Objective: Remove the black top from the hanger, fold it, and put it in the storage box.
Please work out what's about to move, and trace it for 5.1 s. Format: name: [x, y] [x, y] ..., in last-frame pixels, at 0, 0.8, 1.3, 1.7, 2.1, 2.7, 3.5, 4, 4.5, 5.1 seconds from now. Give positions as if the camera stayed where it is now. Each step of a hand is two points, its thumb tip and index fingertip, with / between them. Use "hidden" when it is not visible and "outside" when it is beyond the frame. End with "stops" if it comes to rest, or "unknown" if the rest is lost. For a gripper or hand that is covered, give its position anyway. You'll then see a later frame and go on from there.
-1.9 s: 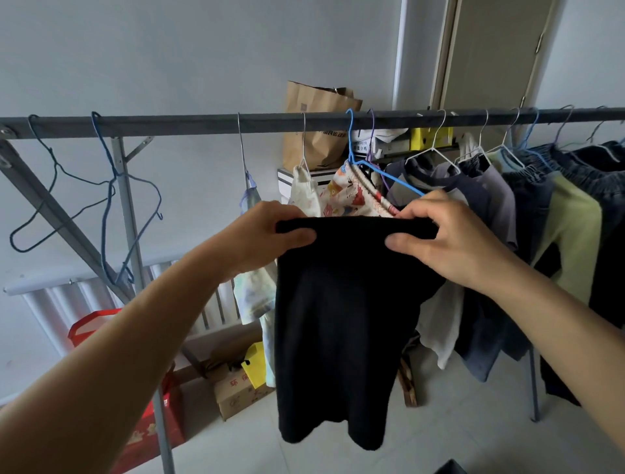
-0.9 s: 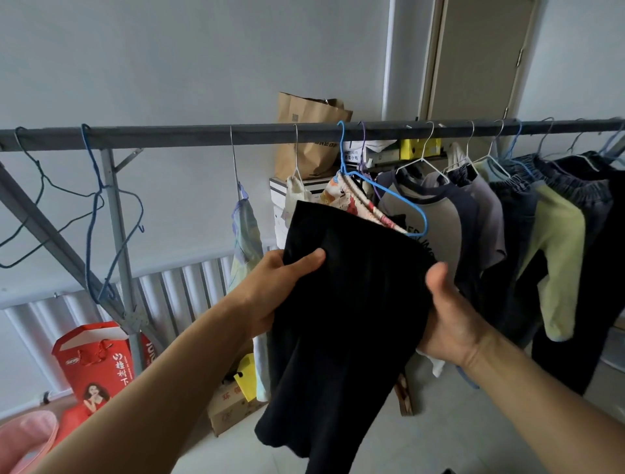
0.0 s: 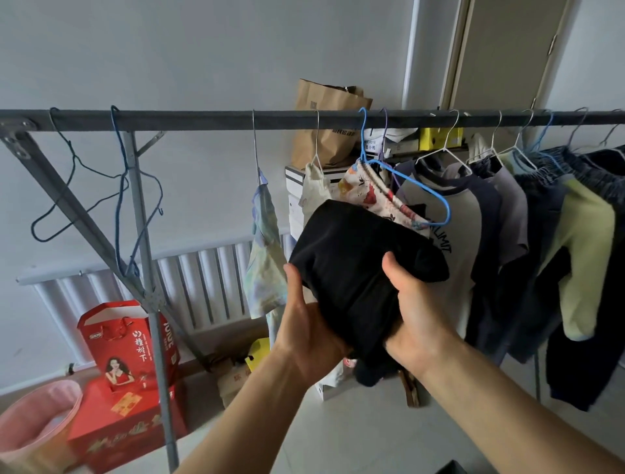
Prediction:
black top: [359, 276] [362, 340] [363, 333] [402, 315] [451, 331] outside [610, 267] [571, 290] outside [557, 435]
left hand: [293, 260]/[368, 282] [342, 310]/[344, 286] [355, 319]/[362, 271] [382, 309]/[380, 270] [410, 303]/[404, 260] [429, 263]/[444, 273] [530, 292]/[501, 278] [544, 332]/[532, 321] [554, 337]/[585, 351] [524, 404]/[527, 419]
right hand: [380, 249]/[357, 258] [394, 274]/[389, 267] [406, 247]/[401, 271] [452, 201]/[448, 222] [425, 290]/[423, 273] outside outside/[623, 279] outside/[570, 376] outside [592, 456]/[575, 453]

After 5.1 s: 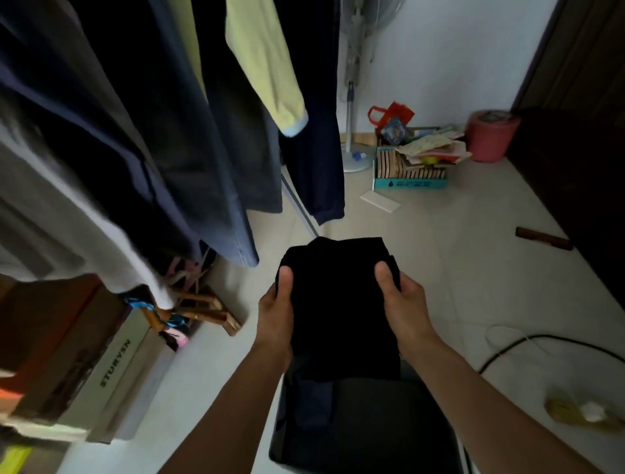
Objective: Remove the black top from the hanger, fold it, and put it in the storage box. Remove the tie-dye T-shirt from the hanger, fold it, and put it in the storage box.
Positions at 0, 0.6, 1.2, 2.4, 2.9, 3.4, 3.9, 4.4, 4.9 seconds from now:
black top: [340, 308] [361, 395] [360, 412] [351, 415] [358, 413] [358, 413] [358, 413] hidden hidden
left hand: [291, 264]/[306, 275] [337, 354]/[343, 343] [337, 417]/[345, 384] [345, 412]/[344, 390] [339, 369]/[341, 355] [339, 290]/[345, 269] outside unknown
right hand: [376, 263]/[362, 274] [379, 353]/[376, 344] [379, 409]/[372, 387] [355, 403]/[352, 384] [350, 364]/[344, 360] [357, 285]/[342, 287] outside unknown

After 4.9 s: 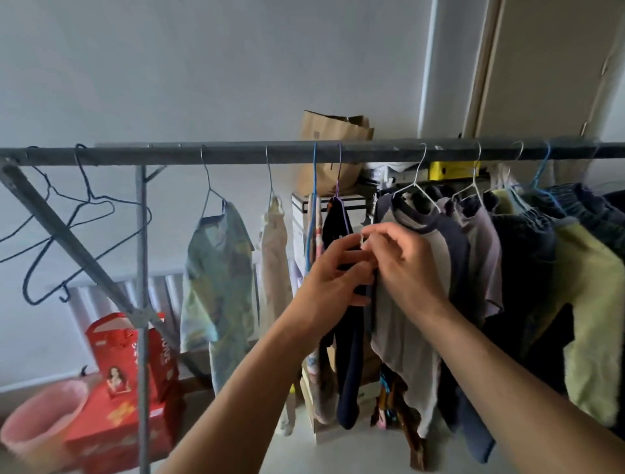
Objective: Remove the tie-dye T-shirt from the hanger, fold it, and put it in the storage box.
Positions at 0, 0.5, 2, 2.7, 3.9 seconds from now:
tie-dye T-shirt: [219, 288] [219, 288] [188, 299] [173, 308] [113, 333]
white wire hanger: [211, 195] [211, 195] [197, 196] [180, 185] [139, 205]
left hand: [369, 268]/[372, 238] [185, 217]/[197, 205] [185, 226]/[187, 237] [187, 237]/[182, 238] [121, 265]/[127, 275]
right hand: [374, 231]/[359, 228] [225, 195]/[219, 199] [194, 209]/[191, 214] [174, 193]/[171, 203] [144, 187]/[136, 187]

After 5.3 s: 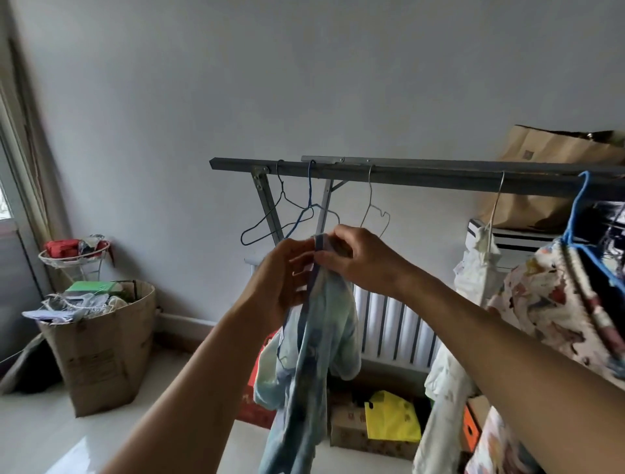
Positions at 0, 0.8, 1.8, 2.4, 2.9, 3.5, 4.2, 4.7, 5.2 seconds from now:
tie-dye T-shirt: [311, 352] [389, 393] [377, 423] [410, 416] [449, 415] [432, 421] [395, 391] [361, 380] [343, 370]
left hand: [310, 248]/[331, 247] [302, 292]/[291, 304] [295, 280]/[290, 281] [342, 275]/[344, 289] [429, 273]/[434, 290] [401, 253]/[436, 290] [426, 273]/[411, 281] [400, 236]/[376, 257] [382, 231]/[364, 251]
right hand: [313, 251]/[319, 252] [447, 233]/[431, 256] [452, 254]/[444, 274] [490, 265]/[480, 280] [450, 263]/[446, 280] [417, 268]/[425, 282] [431, 292]/[424, 285] [411, 337]/[415, 314] [395, 330]/[399, 339]

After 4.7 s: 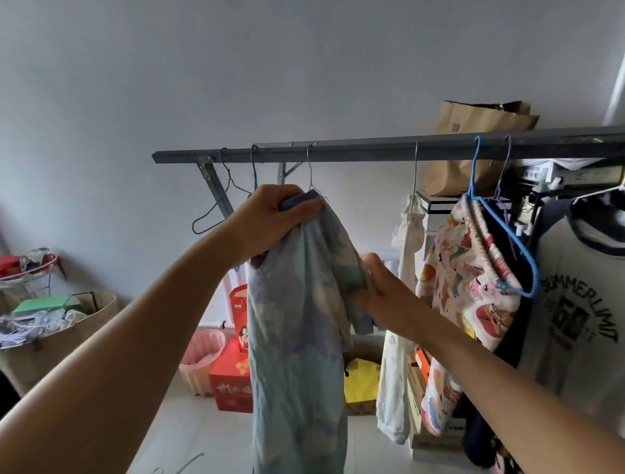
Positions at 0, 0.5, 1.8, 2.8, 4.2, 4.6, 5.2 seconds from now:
tie-dye T-shirt: [301, 327] [284, 321] [281, 344] [294, 342] [327, 352] [350, 357] [352, 344]
left hand: [320, 201]/[301, 221] [304, 199]/[289, 217] [299, 199]/[302, 223] [289, 194]/[289, 210] [320, 269]/[320, 276] [320, 285]/[320, 260] [314, 247]/[326, 271]
right hand: [343, 288]/[346, 269] [330, 284]/[333, 291] [326, 266]/[317, 270] [326, 270]/[311, 276] [341, 283]/[367, 252] [346, 310]/[345, 281] [353, 248]/[361, 257]

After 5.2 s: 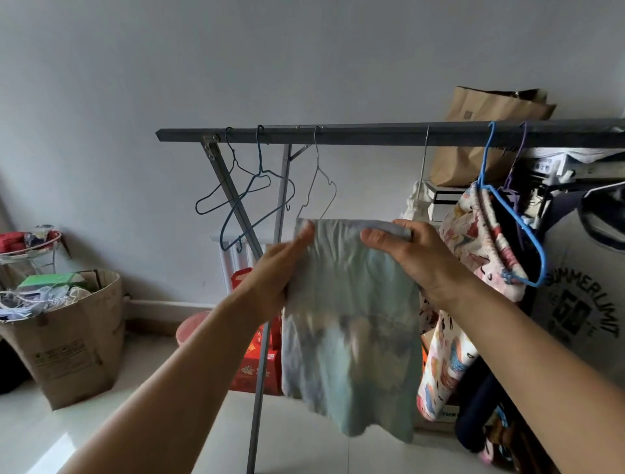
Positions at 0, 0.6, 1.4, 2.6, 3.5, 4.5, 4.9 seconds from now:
tie-dye T-shirt: [353, 327] [372, 319] [349, 301] [389, 437] outside outside outside
left hand: [319, 229]/[329, 255] [296, 243]/[302, 246] [337, 269]/[348, 279] [354, 359]/[374, 373] [404, 468]/outside outside outside
right hand: [358, 232]/[366, 241] [383, 239]/[379, 232] [383, 278]/[366, 282] [396, 410]/[390, 404] [414, 470]/[412, 471] outside outside

